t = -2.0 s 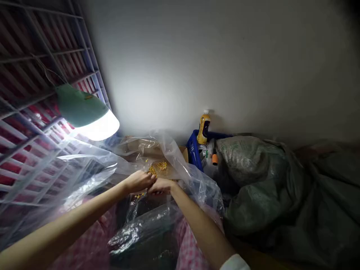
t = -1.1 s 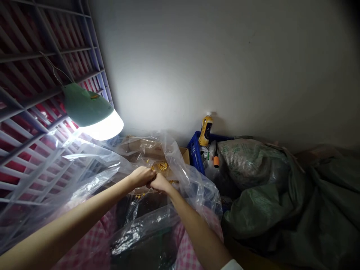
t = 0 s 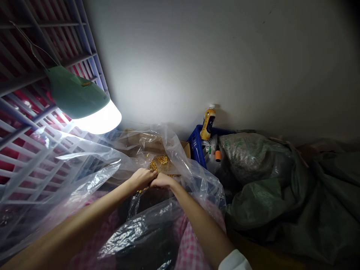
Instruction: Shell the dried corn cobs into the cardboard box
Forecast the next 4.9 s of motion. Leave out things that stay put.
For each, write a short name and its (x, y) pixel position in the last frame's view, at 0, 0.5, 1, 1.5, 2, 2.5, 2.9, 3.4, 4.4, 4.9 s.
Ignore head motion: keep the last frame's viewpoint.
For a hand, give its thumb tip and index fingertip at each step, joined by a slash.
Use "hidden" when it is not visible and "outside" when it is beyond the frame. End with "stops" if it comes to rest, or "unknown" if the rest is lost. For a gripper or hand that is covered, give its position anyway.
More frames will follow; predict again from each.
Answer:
mostly shelled corn cob: (154, 177) (159, 169) (161, 169) (162, 169) (163, 168) (163, 165) (163, 166) (157, 165) (157, 168) (159, 168)
left hand: (151, 179)/(152, 179) (155, 171)/(157, 169) (159, 175)/(160, 174) (169, 173)/(161, 174) (166, 164)/(162, 175) (169, 165)/(164, 171) (166, 160)/(163, 169) (158, 156)/(156, 169) (156, 156)/(156, 165) (163, 158)/(159, 168)
right hand: (151, 189)/(154, 188) (152, 175)/(156, 171) (163, 158)/(162, 169) (163, 157)/(163, 166) (164, 156)/(165, 168) (165, 155)/(167, 169) (165, 153)/(165, 167) (160, 156)/(158, 167) (156, 160)/(157, 173) (151, 169)/(157, 172)

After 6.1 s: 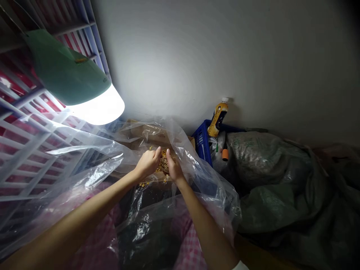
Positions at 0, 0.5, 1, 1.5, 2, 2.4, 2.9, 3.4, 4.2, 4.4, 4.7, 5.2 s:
mostly shelled corn cob: (163, 163) (160, 162) (164, 160) (168, 159) (163, 165) (162, 161) (162, 163) (162, 165) (160, 160) (162, 158) (165, 154) (166, 155)
left hand: (160, 149)/(159, 162) (160, 146)/(159, 159) (160, 143)/(156, 159) (167, 165)/(165, 162) (158, 166)/(158, 167) (156, 160)/(156, 162) (158, 163)/(162, 160) (157, 162)/(159, 161) (156, 157)/(155, 158) (156, 155)/(156, 155) (158, 153)/(159, 150) (164, 157)/(166, 151)
right hand: (168, 151)/(158, 162) (160, 157)/(162, 169) (169, 149)/(163, 164) (175, 148)/(170, 156) (166, 168)/(165, 165) (166, 163)/(166, 162) (165, 163)/(162, 160) (164, 165)/(163, 161) (166, 161)/(164, 158) (166, 160)/(164, 153) (168, 148)/(167, 153) (167, 144)/(166, 154)

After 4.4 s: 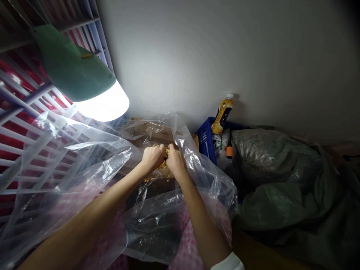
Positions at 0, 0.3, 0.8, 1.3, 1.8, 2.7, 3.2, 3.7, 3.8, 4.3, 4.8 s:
mostly shelled corn cob: (166, 154) (168, 151) (170, 151) (170, 151) (170, 150) (172, 144) stops
left hand: (160, 151)/(160, 152) (162, 149)/(163, 147) (168, 153)/(170, 147) (167, 154)/(167, 153) (169, 155)/(168, 152) (179, 152)/(178, 143) (178, 152)/(178, 143) (179, 152)/(179, 142) (179, 152)/(179, 142) (179, 152)/(179, 142) (179, 150)/(178, 145)
right hand: (170, 157)/(167, 149) (172, 144)/(170, 149) (171, 141)/(170, 150) (174, 141)/(172, 152) (178, 137)/(171, 144) (201, 135)/(179, 131) (201, 135)/(179, 132) (199, 135)/(180, 133) (199, 135)/(179, 133) (198, 135)/(180, 134) (179, 145)/(175, 139)

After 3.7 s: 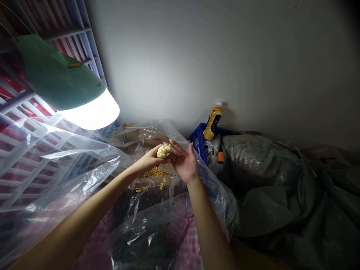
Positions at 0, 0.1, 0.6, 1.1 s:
right hand: (191, 143)/(171, 141) (190, 143)/(171, 141) (190, 143)/(171, 142) (170, 153)/(167, 147)

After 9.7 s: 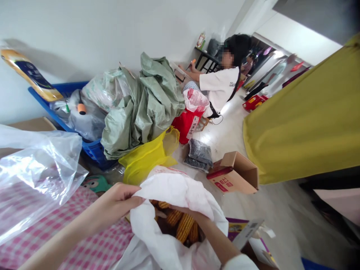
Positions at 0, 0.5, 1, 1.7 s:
full yellow corn cob: hidden (192, 221) (97, 207) (149, 174)
white sack of corn: hidden (173, 224) (128, 246) (128, 246)

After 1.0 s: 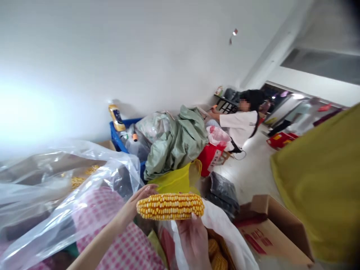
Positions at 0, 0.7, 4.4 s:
full yellow corn cob: (170, 206) (198, 191) (180, 218)
left hand: (152, 187)/(160, 187) (126, 168)/(118, 176) (169, 241)/(186, 219)
right hand: (191, 211)/(191, 195) (221, 201)/(216, 194) (191, 226)/(188, 199)

